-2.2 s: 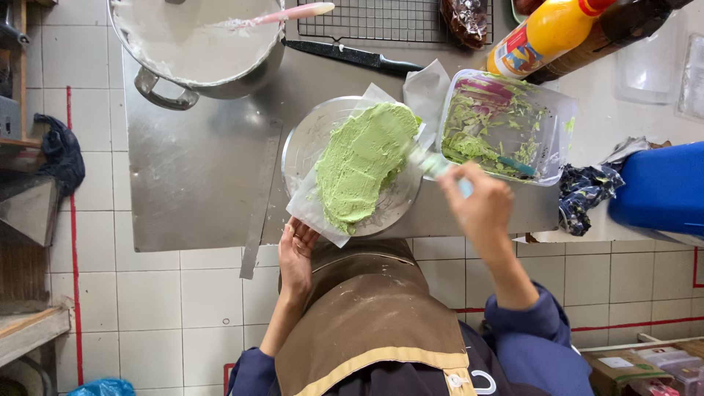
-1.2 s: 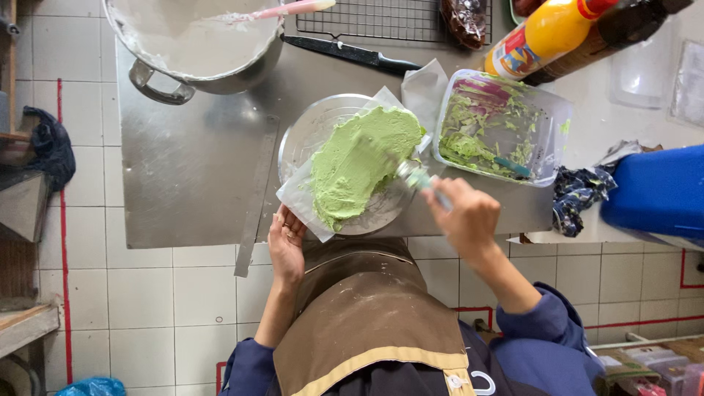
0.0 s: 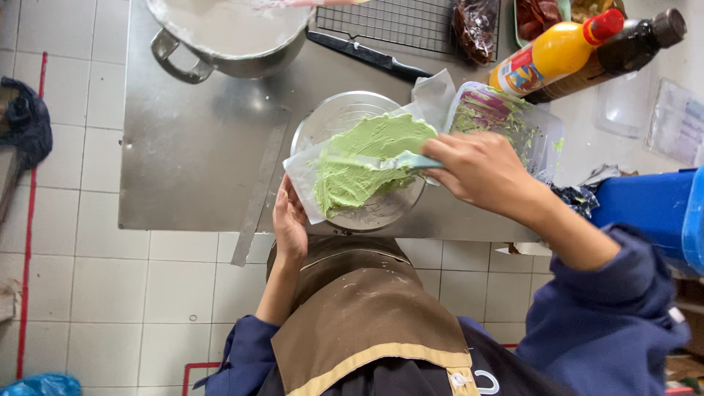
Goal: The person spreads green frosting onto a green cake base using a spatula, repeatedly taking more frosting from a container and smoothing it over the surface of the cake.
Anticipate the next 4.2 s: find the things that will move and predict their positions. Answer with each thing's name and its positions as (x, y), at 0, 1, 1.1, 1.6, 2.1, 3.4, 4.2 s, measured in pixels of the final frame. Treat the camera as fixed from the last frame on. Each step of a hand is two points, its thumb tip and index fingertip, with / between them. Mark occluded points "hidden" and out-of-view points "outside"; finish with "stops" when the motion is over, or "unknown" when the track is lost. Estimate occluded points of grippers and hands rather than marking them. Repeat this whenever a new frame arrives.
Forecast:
green frosted cake on parchment paper: (372, 157) (378, 152) (380, 149) (379, 146) (388, 130) (358, 182) (363, 175)
left hand: (281, 191)/(291, 170) (280, 187)/(294, 166) (279, 188)/(294, 166) (278, 189)/(293, 167) (279, 196)/(296, 174) (287, 206)/(306, 188) (299, 215)/(318, 203)
right hand: (426, 172)/(431, 152) (340, 185)/(349, 179) (337, 177)/(344, 170) (345, 193)/(351, 185) (344, 167)/(350, 166) (344, 143)/(353, 137) (356, 134)/(361, 132)

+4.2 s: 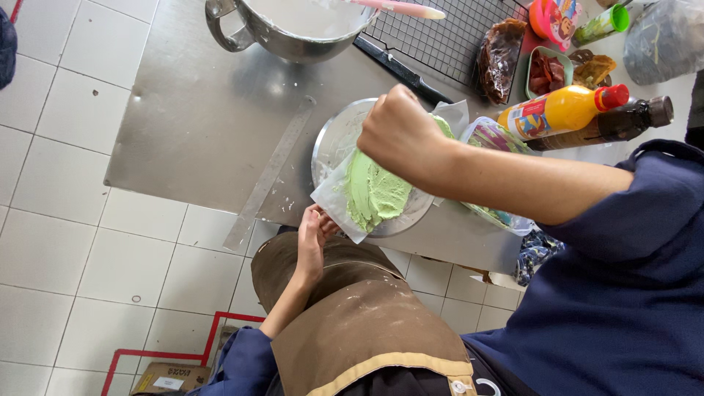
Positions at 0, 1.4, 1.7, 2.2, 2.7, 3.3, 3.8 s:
offset spatula with light blue handle: hidden hidden hidden (465, 162) (423, 228) (430, 208) (381, 187)
green frosted cake on parchment paper: (380, 181) (394, 168) (395, 169) (387, 172) (393, 178) (399, 170) (358, 159)
left hand: (313, 212)/(328, 203) (314, 213)/(329, 203) (315, 213)/(331, 206) (302, 203)/(318, 195) (300, 199)/(310, 185) (296, 208)/(329, 197) (289, 185)/(315, 165)
right hand: (400, 142)/(407, 141) (426, 93)/(431, 94) (469, 82)/(472, 82) (484, 177)/(495, 159) (444, 231)/(440, 216) (461, 219)/(460, 203) (408, 185)/(409, 176)

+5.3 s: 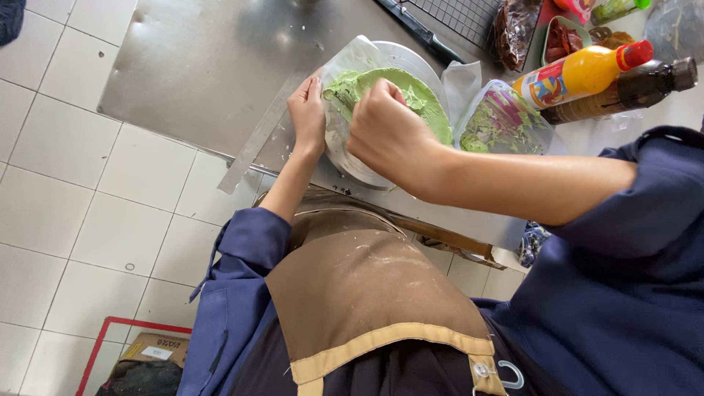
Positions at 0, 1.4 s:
green frosted cake on parchment paper: (403, 97) (395, 157)
round metal cake turntable: (382, 116) (369, 139)
right hand: (393, 133)/(405, 131) (374, 106)/(381, 103)

